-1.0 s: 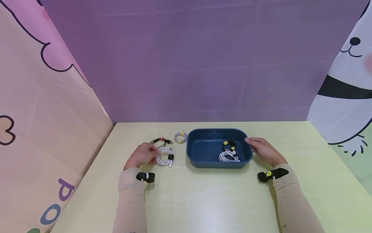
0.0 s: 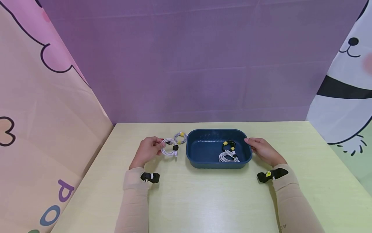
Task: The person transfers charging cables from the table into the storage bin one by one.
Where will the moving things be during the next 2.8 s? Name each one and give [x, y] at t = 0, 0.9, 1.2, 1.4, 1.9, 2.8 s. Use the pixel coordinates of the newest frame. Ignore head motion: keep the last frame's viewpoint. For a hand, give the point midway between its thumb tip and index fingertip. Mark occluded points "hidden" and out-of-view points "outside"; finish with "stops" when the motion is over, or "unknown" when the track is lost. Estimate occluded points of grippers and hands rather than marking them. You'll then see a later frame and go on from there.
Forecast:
coiled white cable with black strap: [169, 148] [171, 142] [171, 140] [171, 138] [171, 135] hidden
left hand: [160, 144] [161, 140] [162, 138] [162, 136] [161, 133] unknown

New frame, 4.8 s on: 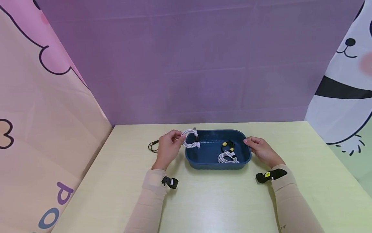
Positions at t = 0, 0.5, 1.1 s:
coiled white cable with black strap: [190, 138] [194, 141] [197, 143]
left hand: [180, 135] [184, 137] [187, 139]

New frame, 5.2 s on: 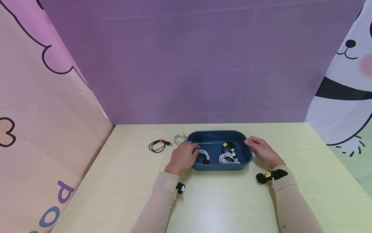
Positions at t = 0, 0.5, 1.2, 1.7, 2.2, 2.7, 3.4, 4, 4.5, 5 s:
coiled black cable with red tie: [159, 146] [159, 146] [159, 146] [160, 144] [160, 145] [161, 145] [162, 144] [162, 141] [163, 139] [165, 136]
left hand: [194, 149] [182, 135] [158, 144] [159, 146] [159, 147] [160, 151] [158, 149] [158, 146] [159, 142] [161, 140]

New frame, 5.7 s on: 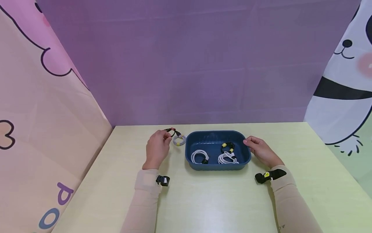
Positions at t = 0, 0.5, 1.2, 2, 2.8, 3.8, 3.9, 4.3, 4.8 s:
coiled black cable with red tie: [170, 133] [176, 133] [180, 132] [187, 134] [190, 135] [195, 137] [196, 138] [198, 139] [199, 140]
left hand: [167, 137] [171, 137] [175, 137] [181, 138] [184, 139] [189, 141] stops

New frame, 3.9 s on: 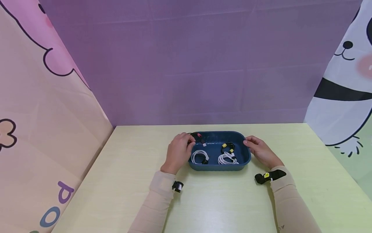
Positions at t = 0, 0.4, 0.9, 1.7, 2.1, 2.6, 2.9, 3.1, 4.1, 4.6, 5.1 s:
coiled black cable with red tie: [196, 138] [198, 139] [199, 140] [201, 140] [204, 143] [204, 146] [205, 149] stops
left hand: [190, 142] [191, 143] [191, 143] [194, 143] [197, 144] [197, 145] [197, 146] [196, 147] [196, 145] [182, 136] [176, 142]

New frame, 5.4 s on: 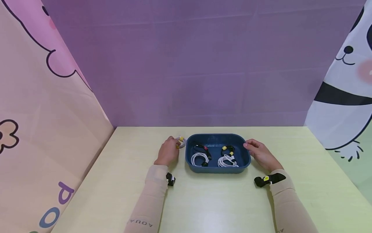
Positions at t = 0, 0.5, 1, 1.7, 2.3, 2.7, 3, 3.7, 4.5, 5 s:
coiled lavender cable with yellow ties: [180, 142] [178, 145] [179, 144] [178, 142] [178, 137] [179, 135] [181, 134] [184, 132] [188, 132] [192, 133]
left hand: [174, 145] [173, 148] [173, 148] [174, 145] [175, 141] [176, 139] [176, 137] [179, 136] [183, 137] [187, 139]

